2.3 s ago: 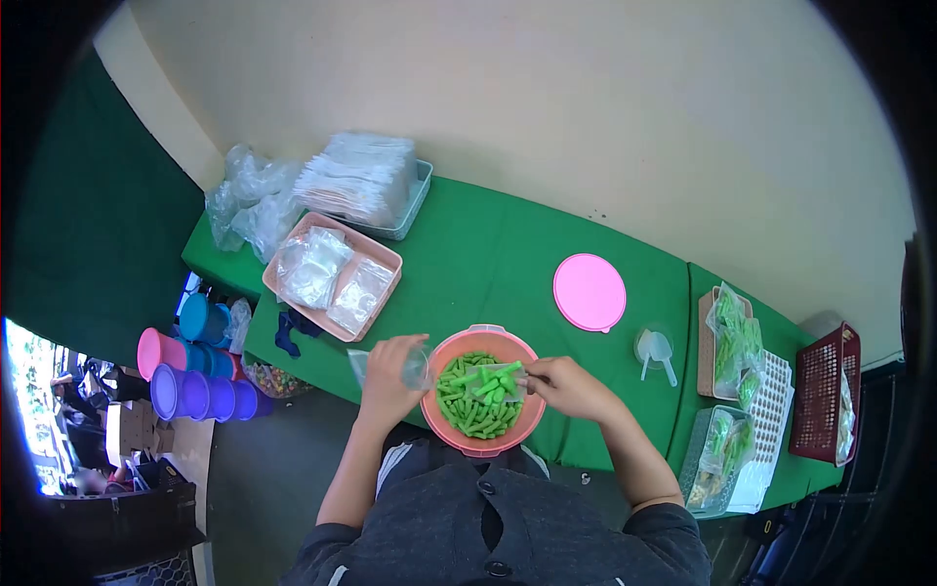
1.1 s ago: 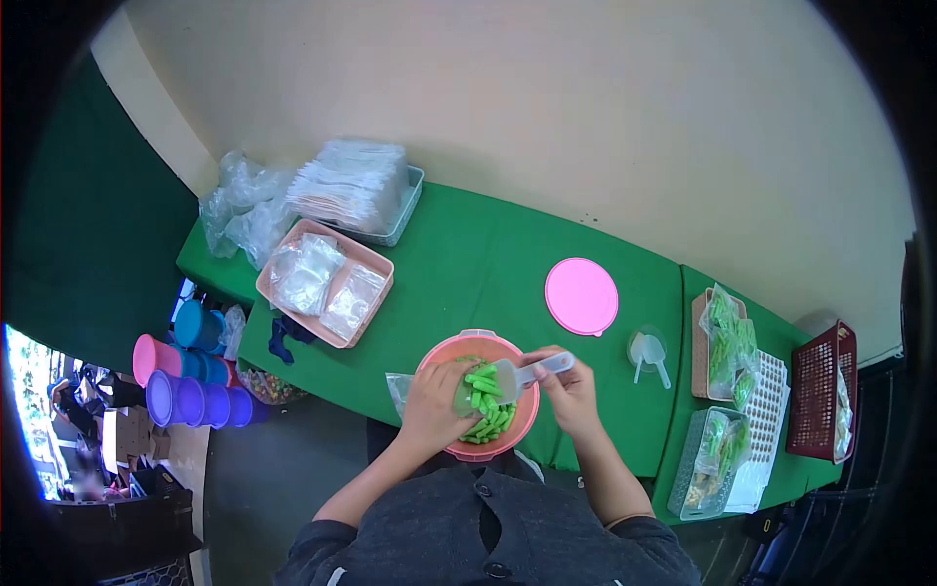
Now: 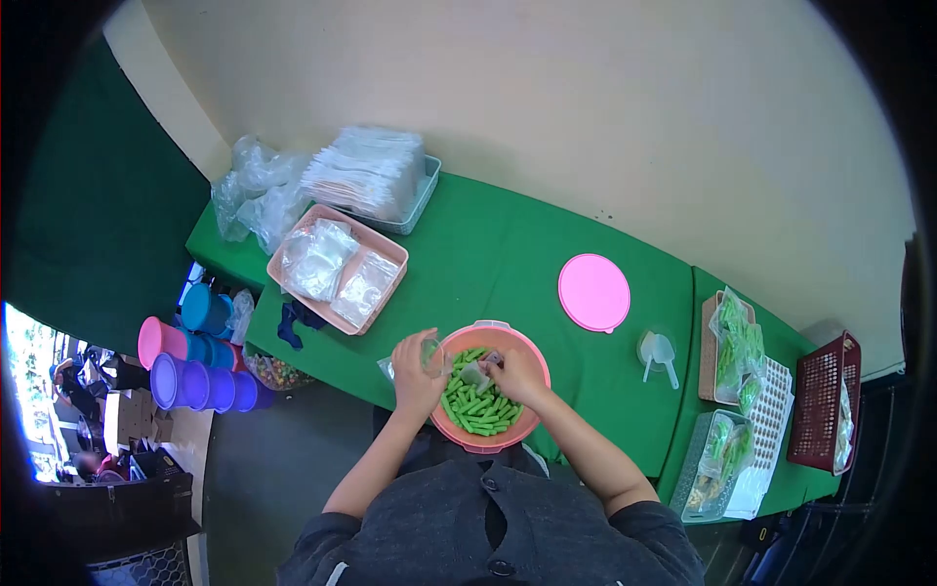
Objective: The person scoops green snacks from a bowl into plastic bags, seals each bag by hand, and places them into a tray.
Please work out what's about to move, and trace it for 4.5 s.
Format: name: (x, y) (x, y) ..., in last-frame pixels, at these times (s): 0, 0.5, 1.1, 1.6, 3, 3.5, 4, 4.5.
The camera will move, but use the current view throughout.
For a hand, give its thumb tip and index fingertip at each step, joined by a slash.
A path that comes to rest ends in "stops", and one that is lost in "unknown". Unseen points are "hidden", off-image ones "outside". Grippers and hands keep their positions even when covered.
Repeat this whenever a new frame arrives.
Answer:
translucent plastic scoop: (480, 371) (480, 386) (478, 401) (482, 385) (561, 368) (508, 380) (480, 369) (480, 369)
clear plastic zip bag: (422, 360) (408, 363) (404, 355) (379, 348) (401, 360) (402, 364) (461, 389) (522, 405)
left hand: (450, 357)/(434, 334) (445, 358)/(432, 338) (444, 357)/(432, 336) (424, 351)/(403, 329) (464, 389)/(425, 331) (403, 356)/(419, 331) (477, 391)/(479, 378) (483, 393)/(491, 386)
right hand: (486, 368)/(484, 367) (480, 376)/(479, 376) (478, 384)/(477, 387) (497, 371)/(490, 371) (591, 380)/(596, 367) (510, 378)/(517, 352) (495, 388)/(495, 377) (533, 388)/(524, 388)

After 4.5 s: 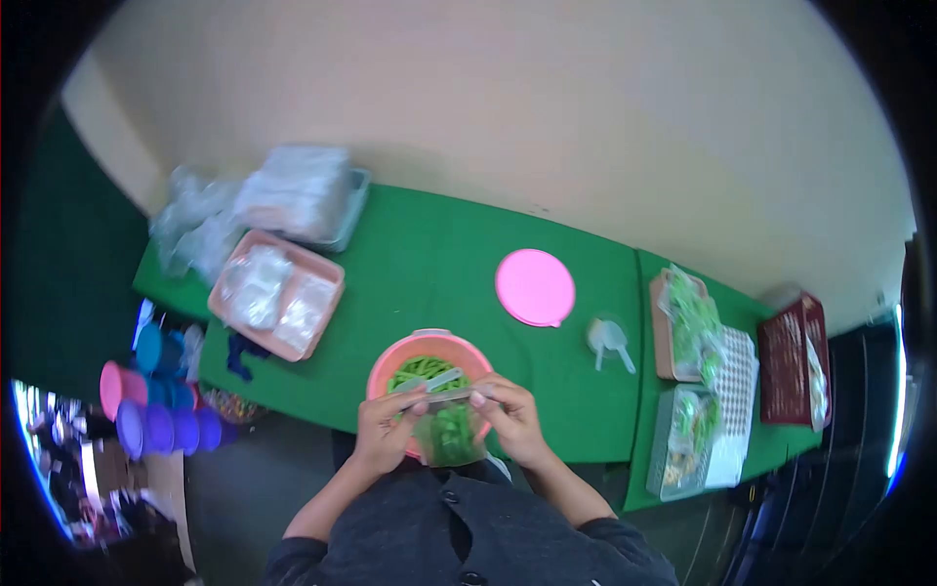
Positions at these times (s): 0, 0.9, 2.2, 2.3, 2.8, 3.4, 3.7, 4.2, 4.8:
translucent plastic scoop: (430, 384) (430, 384) (430, 384) (430, 384) (430, 384) (430, 384) (430, 384) (410, 378) (426, 349)
clear plastic zip bag: (449, 426) (684, 304) (683, 312) stops
clear plastic zip bag: (305, 312) (305, 308) (332, 300) (401, 346) (396, 371) (387, 369) (349, 365) (281, 340) (338, 347)
left hand: (424, 409)/(432, 400) (305, 340)/(296, 326) (311, 319)/(338, 312) (360, 353)/(386, 343) (382, 374)/(373, 353) (393, 400)/(399, 358) (374, 380)/(353, 354) (278, 339)/(253, 308) (348, 349)/(332, 322)
right hand: (473, 399)/(465, 399) (674, 318)/(683, 321) (453, 335)/(453, 314) (433, 336)/(430, 318) (417, 374)/(432, 353) (393, 395)/(406, 349) (380, 386)/(410, 312) (418, 373)/(424, 345) (445, 357)/(443, 350)

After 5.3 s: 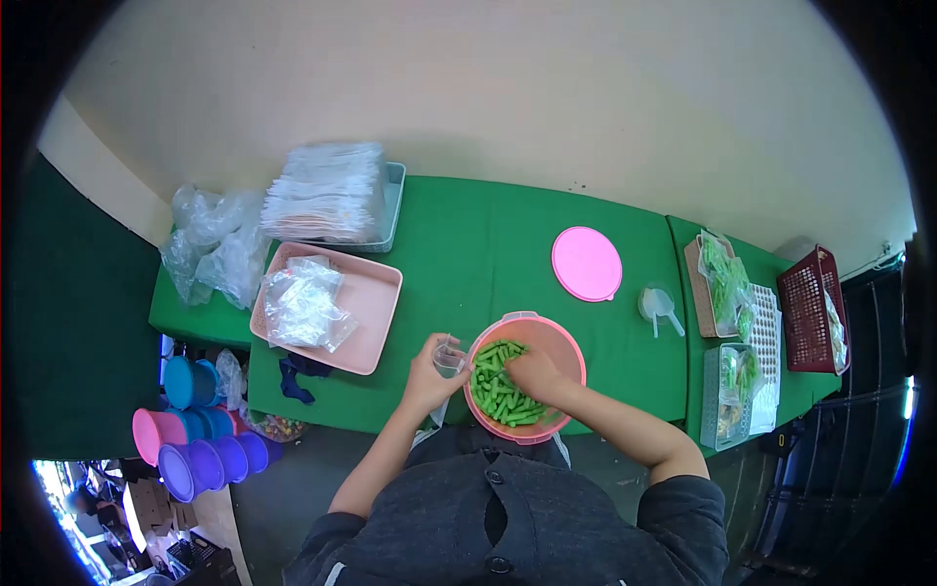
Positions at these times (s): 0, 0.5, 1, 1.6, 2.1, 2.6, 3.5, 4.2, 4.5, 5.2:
translucent plastic scoop: (507, 361) (511, 385) (561, 370) (594, 364) (562, 367) (524, 371) (507, 375) (516, 369) (574, 351) (550, 367)
clear plastic zip bag: (448, 363) (441, 357) (470, 360) (509, 362) (499, 362) (481, 357) (441, 340) (446, 342) (473, 357) (472, 379)
left hand: (471, 368)/(454, 345) (464, 367)/(444, 335) (509, 389)/(517, 342) (535, 391)/(535, 337) (516, 380)/(510, 337) (497, 375)/(489, 333) (467, 350)/(443, 313) (468, 351)/(450, 317) (490, 376)/(483, 331) (468, 358)/(473, 327)
right hand: (515, 381)/(517, 376) (520, 382)/(527, 380) (585, 376)/(588, 371) (612, 364)/(604, 355) (565, 360)/(564, 356) (526, 368)/(524, 371) (510, 351)/(507, 356) (539, 341)/(529, 346) (614, 328)/(600, 320) (565, 354)/(563, 349)

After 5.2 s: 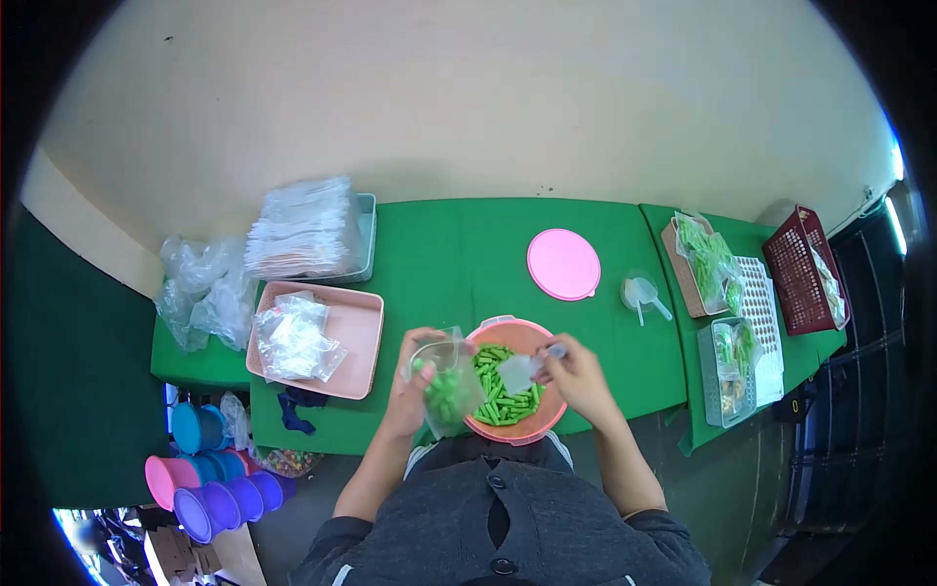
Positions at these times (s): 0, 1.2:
clear plastic zip bag: (445, 385) (495, 406)
left hand: (435, 365)/(441, 337) (470, 377)/(479, 375)
right hand: (540, 353)/(538, 348) (521, 374)/(511, 372)

